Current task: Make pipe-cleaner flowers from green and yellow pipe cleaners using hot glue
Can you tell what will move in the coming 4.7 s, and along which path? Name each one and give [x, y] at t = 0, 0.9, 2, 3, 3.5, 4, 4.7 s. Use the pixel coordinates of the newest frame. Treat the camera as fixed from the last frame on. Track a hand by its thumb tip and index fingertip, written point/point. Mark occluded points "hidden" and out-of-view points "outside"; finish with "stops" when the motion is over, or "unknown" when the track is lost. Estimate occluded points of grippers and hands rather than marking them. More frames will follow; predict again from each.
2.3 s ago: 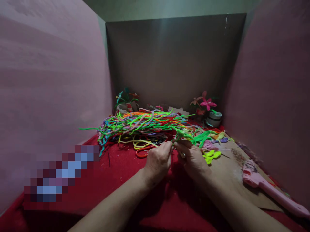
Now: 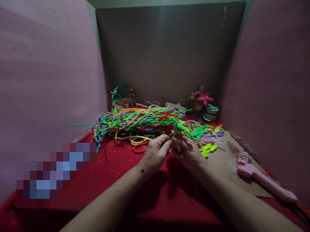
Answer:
left hand: [173, 142]/[172, 148] [172, 140]/[171, 147] [169, 143]/[172, 148] [173, 139]/[171, 146] [170, 144]/[171, 145] [170, 140]/[170, 147] [165, 145]/[170, 148]

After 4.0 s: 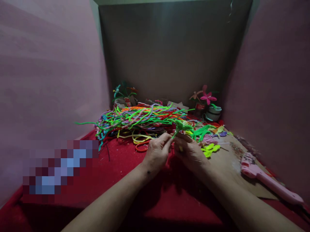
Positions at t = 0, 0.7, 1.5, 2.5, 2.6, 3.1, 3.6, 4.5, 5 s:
green pipe-cleaner flower with stem: [180, 127] [179, 129] [181, 126] [182, 129] [182, 128] [184, 131] [182, 128] [185, 130] [187, 129]
left hand: [173, 140]/[173, 147] [168, 145]/[173, 147] [174, 141]/[173, 148] [174, 141]/[175, 146] [174, 141]/[175, 147] [172, 144]/[174, 147] [175, 137]/[171, 145] [178, 143]/[179, 147] [177, 142]/[176, 151]
right hand: [174, 140]/[175, 138] [173, 140]/[175, 139] [176, 139]/[176, 137] [176, 142]/[174, 142] [177, 142]/[174, 141] [176, 139]/[176, 138] [175, 138]/[172, 137] [180, 139]/[179, 138] [184, 137]/[185, 136]

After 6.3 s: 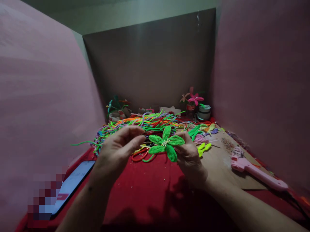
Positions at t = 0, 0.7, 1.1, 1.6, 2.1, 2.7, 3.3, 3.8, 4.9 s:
green pipe-cleaner flower with stem: [165, 143] [164, 154] [166, 152] [177, 133] [172, 132] [171, 133] [173, 134] [175, 134] [174, 137]
left hand: [149, 139]/[148, 135] [175, 146]/[169, 147] [174, 138]/[168, 140] [174, 151]/[172, 148] [169, 147]/[168, 152] [167, 147]/[167, 152] [166, 148]/[168, 153] [168, 149]/[166, 155] [167, 153]/[171, 156]
right hand: [171, 148]/[166, 147] [170, 154]/[167, 157] [166, 157]/[165, 159] [171, 143]/[174, 144] [168, 146]/[171, 147] [168, 147]/[173, 150] [166, 147]/[167, 149] [169, 148]/[166, 141] [170, 151]/[171, 150]

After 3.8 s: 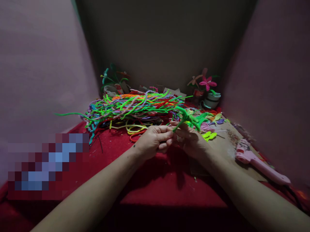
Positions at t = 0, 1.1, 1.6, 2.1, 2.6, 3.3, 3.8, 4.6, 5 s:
left hand: [177, 133]/[173, 139] [177, 137]/[179, 141] [171, 139]/[175, 138] [177, 130]/[173, 138] [177, 133]/[173, 141] [176, 131]/[172, 139] [174, 131]/[174, 139] [170, 135]/[173, 136] [176, 132]/[176, 134]
right hand: [176, 132]/[172, 124] [177, 135]/[178, 134] [175, 134]/[179, 136] [176, 132]/[178, 131] [176, 132]/[178, 133] [175, 133]/[176, 130] [176, 131]/[172, 130] [178, 129]/[178, 130] [177, 131]/[174, 131]

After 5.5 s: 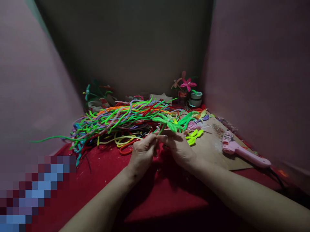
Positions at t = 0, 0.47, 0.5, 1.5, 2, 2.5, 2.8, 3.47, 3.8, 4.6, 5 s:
green pipe-cleaner flower with stem: [166, 122] [164, 121] [165, 121] [164, 119] [166, 120] [167, 120] [169, 121] [170, 123] [195, 105] [254, 84] [243, 87]
green pipe-cleaner leaf: [186, 119] [186, 119] [186, 119] [186, 119] [186, 119] [186, 119] [186, 119] [186, 119] [186, 118] [188, 116] [187, 103]
left hand: [158, 142]/[161, 144] [159, 140]/[161, 144] [160, 141]/[161, 146] [160, 138]/[159, 144] [159, 140]/[162, 142] [160, 139]/[161, 146] [161, 139]/[160, 147] [160, 140]/[161, 145] [156, 131]/[159, 136] [185, 124]/[183, 124] [184, 115]/[183, 117]

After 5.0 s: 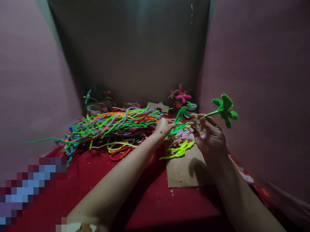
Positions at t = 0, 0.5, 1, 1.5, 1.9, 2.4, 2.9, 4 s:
green pipe-cleaner flower with stem: [224, 109] [194, 116] [182, 120] [182, 123] [179, 124] [174, 124] [178, 127] [181, 136]
green pipe-cleaner leaf: [180, 115] [180, 112] [175, 118] [172, 119] [168, 121] [165, 124] [171, 127] [173, 142]
left hand: [177, 126]/[175, 128] [172, 129]/[171, 134] [173, 136]/[169, 143] [171, 138]/[170, 143] [168, 140]/[167, 142] [167, 144]/[161, 144] [168, 144]/[166, 149] [166, 151]/[163, 157]
right hand: [202, 119]/[203, 118] [180, 130]/[179, 128] [173, 137]/[172, 133] [170, 137]/[170, 138] [168, 140]/[168, 138] [167, 142]/[168, 140] [167, 142]/[171, 145] [165, 152]/[164, 143]

